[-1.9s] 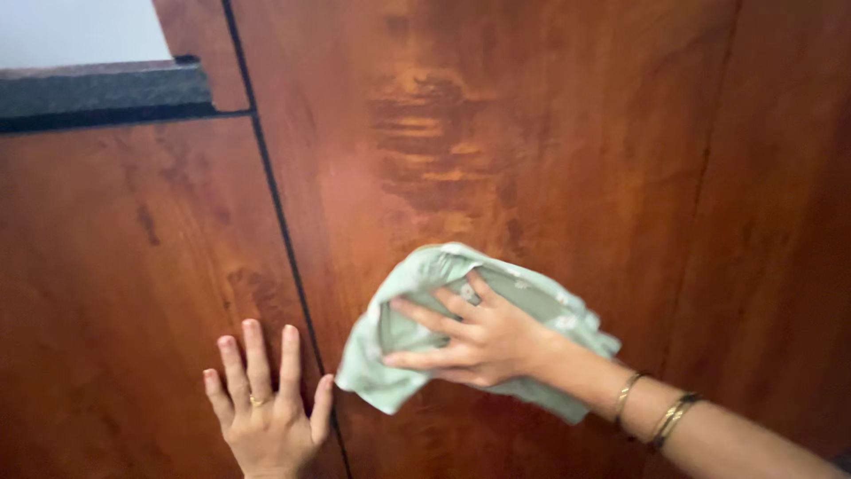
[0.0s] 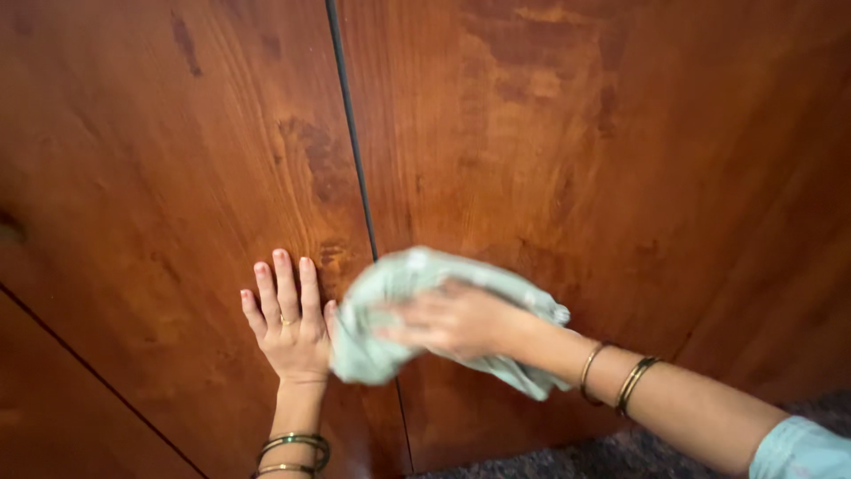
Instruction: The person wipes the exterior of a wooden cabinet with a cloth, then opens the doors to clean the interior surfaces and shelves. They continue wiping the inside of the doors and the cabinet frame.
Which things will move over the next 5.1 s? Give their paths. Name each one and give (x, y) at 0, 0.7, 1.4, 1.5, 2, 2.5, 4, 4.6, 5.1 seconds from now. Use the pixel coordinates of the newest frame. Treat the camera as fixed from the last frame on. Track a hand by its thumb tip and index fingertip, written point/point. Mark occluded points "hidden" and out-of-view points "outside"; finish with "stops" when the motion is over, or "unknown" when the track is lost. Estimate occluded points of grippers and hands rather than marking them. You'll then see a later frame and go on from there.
light green cloth: (445, 313) (473, 315) (478, 229) (487, 268) (583, 257) (721, 188) (570, 304) (512, 319) (432, 245)
left hand: (326, 299)/(302, 258) (328, 298)/(298, 255) (340, 283)/(296, 251) (340, 281)/(295, 249) (377, 269)/(318, 235) (563, 277)/(558, 221) (486, 300)/(434, 254) (403, 322)/(333, 267) (397, 350)/(333, 276)
right hand: (427, 320)/(376, 320) (445, 323)/(394, 323) (452, 251)/(449, 211) (457, 289)/(424, 263) (535, 264)/(563, 220) (667, 172)/(729, 125) (530, 316)/(522, 281) (479, 321)/(447, 301) (402, 238)/(356, 233)

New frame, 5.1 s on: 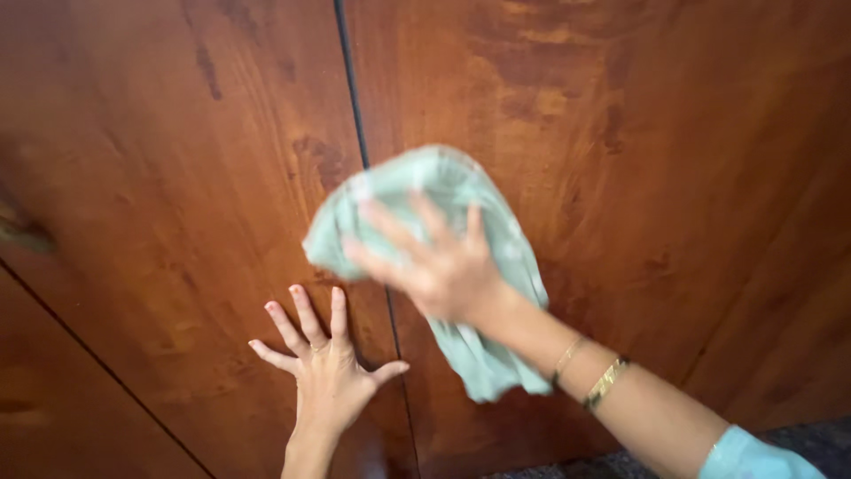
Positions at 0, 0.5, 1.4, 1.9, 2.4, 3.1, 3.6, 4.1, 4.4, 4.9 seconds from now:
light green cloth: (436, 259) (464, 244) (517, 352) (614, 312) (647, 370) (633, 372) (625, 304) (604, 320) (492, 367) (477, 291)
left hand: (400, 366)/(335, 287) (358, 382)/(340, 289) (364, 382)/(325, 289) (485, 311)/(436, 253) (497, 319)/(482, 278) (492, 333)/(481, 294) (491, 349)/(481, 311) (403, 359)/(326, 307) (398, 377)/(329, 313) (382, 393)/(329, 327)
right hand: (405, 251)/(355, 245) (439, 245)/(409, 214) (503, 354)/(491, 338) (579, 299)/(632, 256) (616, 346)/(659, 313) (603, 352)/(646, 320) (596, 285)/(629, 250) (569, 299)/(591, 267) (450, 378)/(432, 359) (427, 292)/(425, 260)

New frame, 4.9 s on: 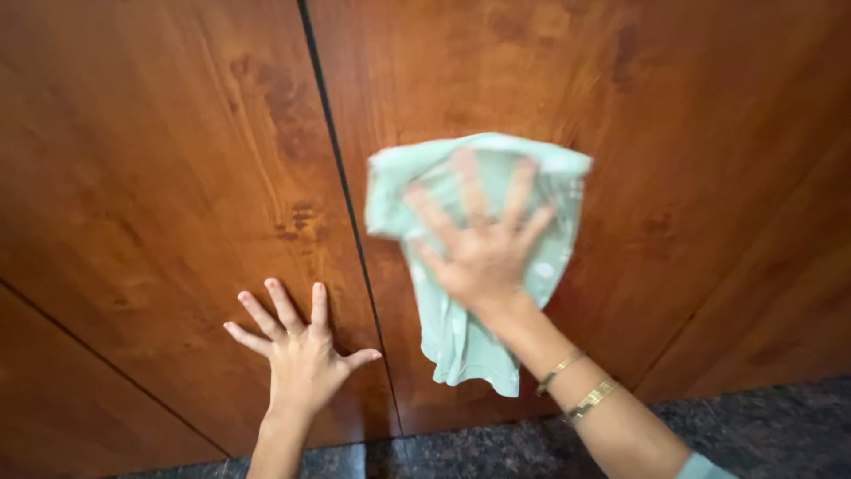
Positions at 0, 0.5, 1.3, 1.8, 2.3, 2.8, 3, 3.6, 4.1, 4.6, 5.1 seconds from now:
light green cloth: (479, 246) (459, 331) (584, 252) (615, 336) (616, 380) (666, 286) (602, 365) (529, 348) (527, 318) (444, 386) (425, 378)
left hand: (375, 350)/(316, 282) (358, 369)/(334, 287) (352, 366)/(322, 282) (394, 347)/(358, 276) (489, 339)/(483, 274) (467, 352)/(471, 284) (463, 352)/(469, 283) (430, 361)/(426, 293) (403, 378)/(356, 322) (501, 432)/(440, 380) (467, 380)/(425, 350)
right hand: (423, 246)/(421, 210) (427, 318)/(388, 318) (543, 239)/(552, 203) (579, 343)/(565, 313) (604, 349)/(659, 326) (635, 264)/(696, 233) (586, 340)/(628, 318) (490, 363)/(479, 339) (480, 317)/(487, 284) (449, 385)/(428, 360) (546, 389)/(543, 373)

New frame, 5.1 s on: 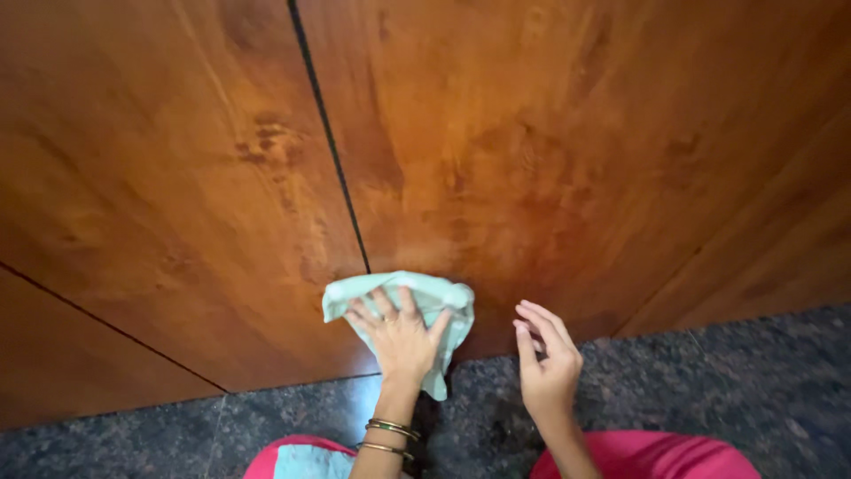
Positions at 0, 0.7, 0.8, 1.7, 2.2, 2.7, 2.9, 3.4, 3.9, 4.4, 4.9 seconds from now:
light green cloth: (403, 317) (469, 316) (495, 325) (641, 314) (556, 347) (531, 325) (436, 353) (436, 334) (431, 337) (446, 391) (627, 370)
left hand: (445, 319)/(403, 290) (513, 328)/(541, 295) (534, 332)/(575, 305) (639, 319)/(700, 290) (576, 342)/(631, 322) (537, 323)/(584, 299) (459, 346)/(506, 331) (469, 327)/(433, 299) (454, 325)/(415, 320) (469, 356)/(453, 373) (549, 359)/(544, 373)
right hand: (523, 324)/(521, 308) (568, 342)/(567, 324) (581, 350)/(581, 332) (682, 386)/(681, 370) (697, 372)/(692, 359) (604, 355)/(599, 342) (578, 353)/(572, 341) (533, 357)/(528, 348) (543, 374)/(537, 364) (578, 386)/(572, 374) (693, 420)/(689, 405)

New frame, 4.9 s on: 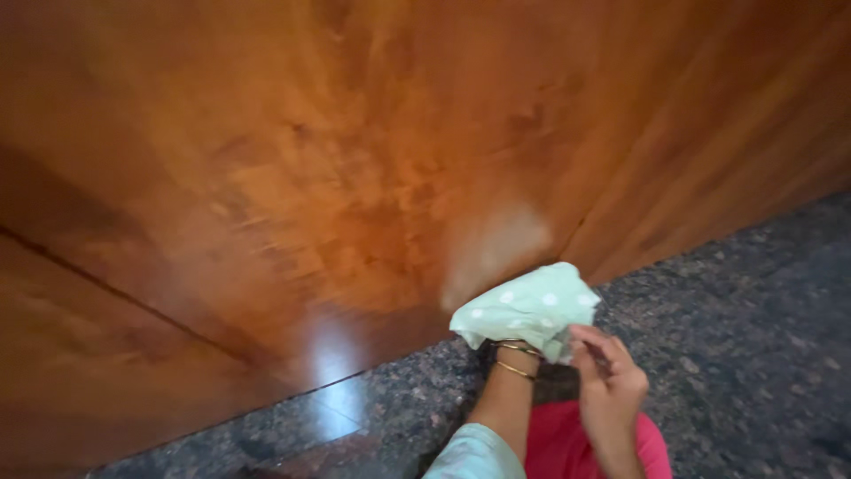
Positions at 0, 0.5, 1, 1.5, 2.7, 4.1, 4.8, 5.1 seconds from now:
light green cloth: (529, 309) (308, 392) (396, 292) (456, 322) (273, 392) (509, 322) (429, 338) (274, 357)
left hand: (454, 318)/(459, 331) (255, 329)/(247, 337) (437, 283)/(431, 257) (481, 322)/(499, 304) (285, 394)/(315, 364) (475, 294)/(482, 297) (375, 329)/(385, 322) (302, 306)/(248, 327)
right hand: (576, 346)/(571, 332) (484, 327)/(477, 317) (504, 319)/(498, 309) (564, 336)/(558, 324) (480, 322)/(475, 312) (510, 350)/(506, 337) (529, 329)/(525, 317) (458, 335)/(452, 323)

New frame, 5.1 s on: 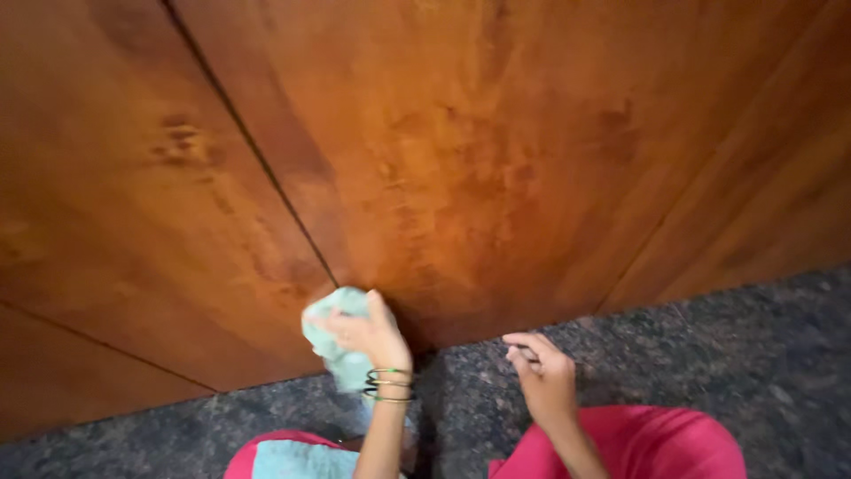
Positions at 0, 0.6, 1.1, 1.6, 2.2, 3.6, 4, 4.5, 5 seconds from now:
light green cloth: (343, 335) (344, 339) (225, 65) (381, 238) (450, 180) outside hidden outside hidden
wooden cabinet door with brass handle: (133, 206) (133, 206) (133, 206) (133, 206) (133, 206) (133, 206) outside (10, 26) (58, 20)
left hand: (374, 295)/(326, 305) (380, 322)/(350, 288) outside (442, 178)/(419, 138) (244, 256)/(213, 169) outside unknown
right hand: (513, 352)/(509, 339) (493, 355)/(489, 345) (466, 334)/(461, 316) (454, 325)/(449, 288) (432, 191)/(356, 167) unknown

